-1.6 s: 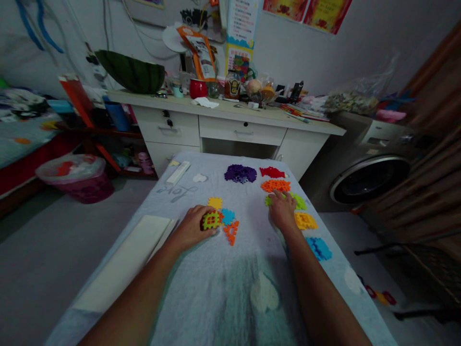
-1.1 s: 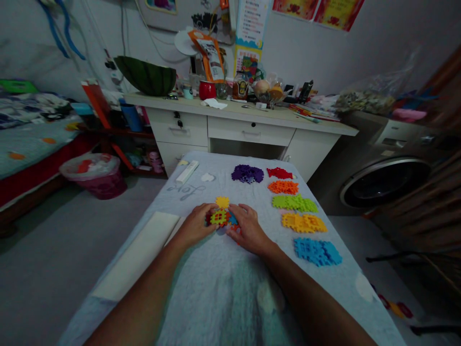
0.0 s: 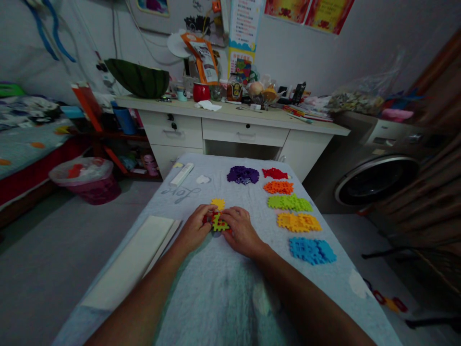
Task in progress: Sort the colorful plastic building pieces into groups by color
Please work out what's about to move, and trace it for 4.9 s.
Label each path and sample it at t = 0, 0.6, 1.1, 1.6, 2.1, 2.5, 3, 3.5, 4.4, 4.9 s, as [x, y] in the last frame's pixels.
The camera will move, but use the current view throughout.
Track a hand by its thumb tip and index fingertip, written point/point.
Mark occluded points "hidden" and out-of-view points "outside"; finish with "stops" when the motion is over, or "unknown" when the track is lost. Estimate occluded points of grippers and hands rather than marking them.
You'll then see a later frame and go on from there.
green square lattice piece: [220, 223] [270, 201] [270, 204] hidden hidden hidden hidden hidden hidden hidden
orange triangle piece: [232, 232] [232, 232] [232, 232] [233, 231] [237, 229] [240, 226] [280, 185] hidden hidden hidden
orange square piece: hidden [219, 221] [219, 221] [220, 220] [216, 222] [216, 221] [216, 219] [215, 217] [221, 211] [243, 204]
left hand: [208, 226]/[218, 210] [209, 228]/[221, 216] [210, 223]/[218, 214] [216, 226]/[218, 214] [220, 230]/[218, 215] [218, 229]/[217, 213] [217, 228]/[216, 214] [217, 227]/[216, 212] stops
right hand: [224, 233]/[217, 218] [274, 207]/[268, 197] [276, 207]/[270, 201] [227, 241]/[231, 216] [240, 237]/[231, 217] [237, 235]/[237, 218] [278, 188]/[276, 183] [283, 182]/[283, 177] [228, 210]/[224, 209] [242, 207]/[246, 196]

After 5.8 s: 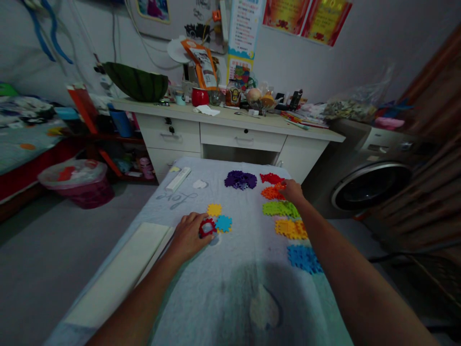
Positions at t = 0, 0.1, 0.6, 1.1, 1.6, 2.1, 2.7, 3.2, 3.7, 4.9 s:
blue square piece: [224, 223] [224, 223] [224, 223] [224, 222] [225, 221] [225, 222] [260, 210] [291, 251] hidden hidden
right hand: [280, 190]/[281, 185] [281, 191]/[281, 185] [238, 215]/[236, 203] [222, 231]/[220, 216] [222, 231]/[222, 216] [225, 231]/[221, 215] [264, 220]/[255, 201] [300, 262]/[283, 241] [261, 252]/[253, 230] [231, 236]/[230, 218]

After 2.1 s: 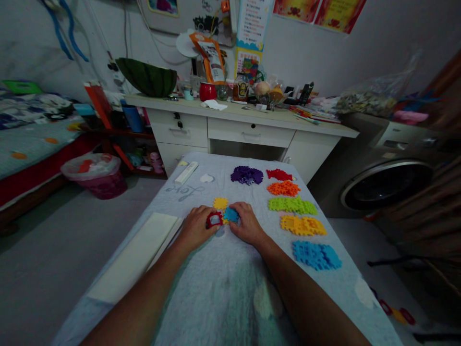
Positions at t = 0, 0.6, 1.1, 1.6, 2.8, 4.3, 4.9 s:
blue square piece: [230, 215] [266, 205] [297, 246] hidden hidden hidden hidden
left hand: [218, 225]/[219, 215] [218, 225]/[219, 215] [218, 225]/[219, 214] [219, 227]/[220, 215] [219, 231]/[220, 214] [216, 216]/[220, 215] [214, 217]/[217, 211]
right hand: [231, 224]/[228, 208] [270, 214]/[261, 196] [306, 257]/[289, 236] [267, 245]/[259, 223] [236, 229]/[236, 211] [226, 225]/[220, 206] [226, 225]/[224, 211]

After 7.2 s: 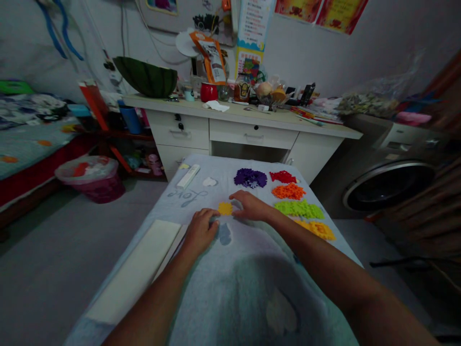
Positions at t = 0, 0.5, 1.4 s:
yellow square piece: [225, 209] [229, 210] [314, 229]
right hand: [234, 212]/[230, 199] [233, 215]/[227, 205] [313, 236]/[303, 218]

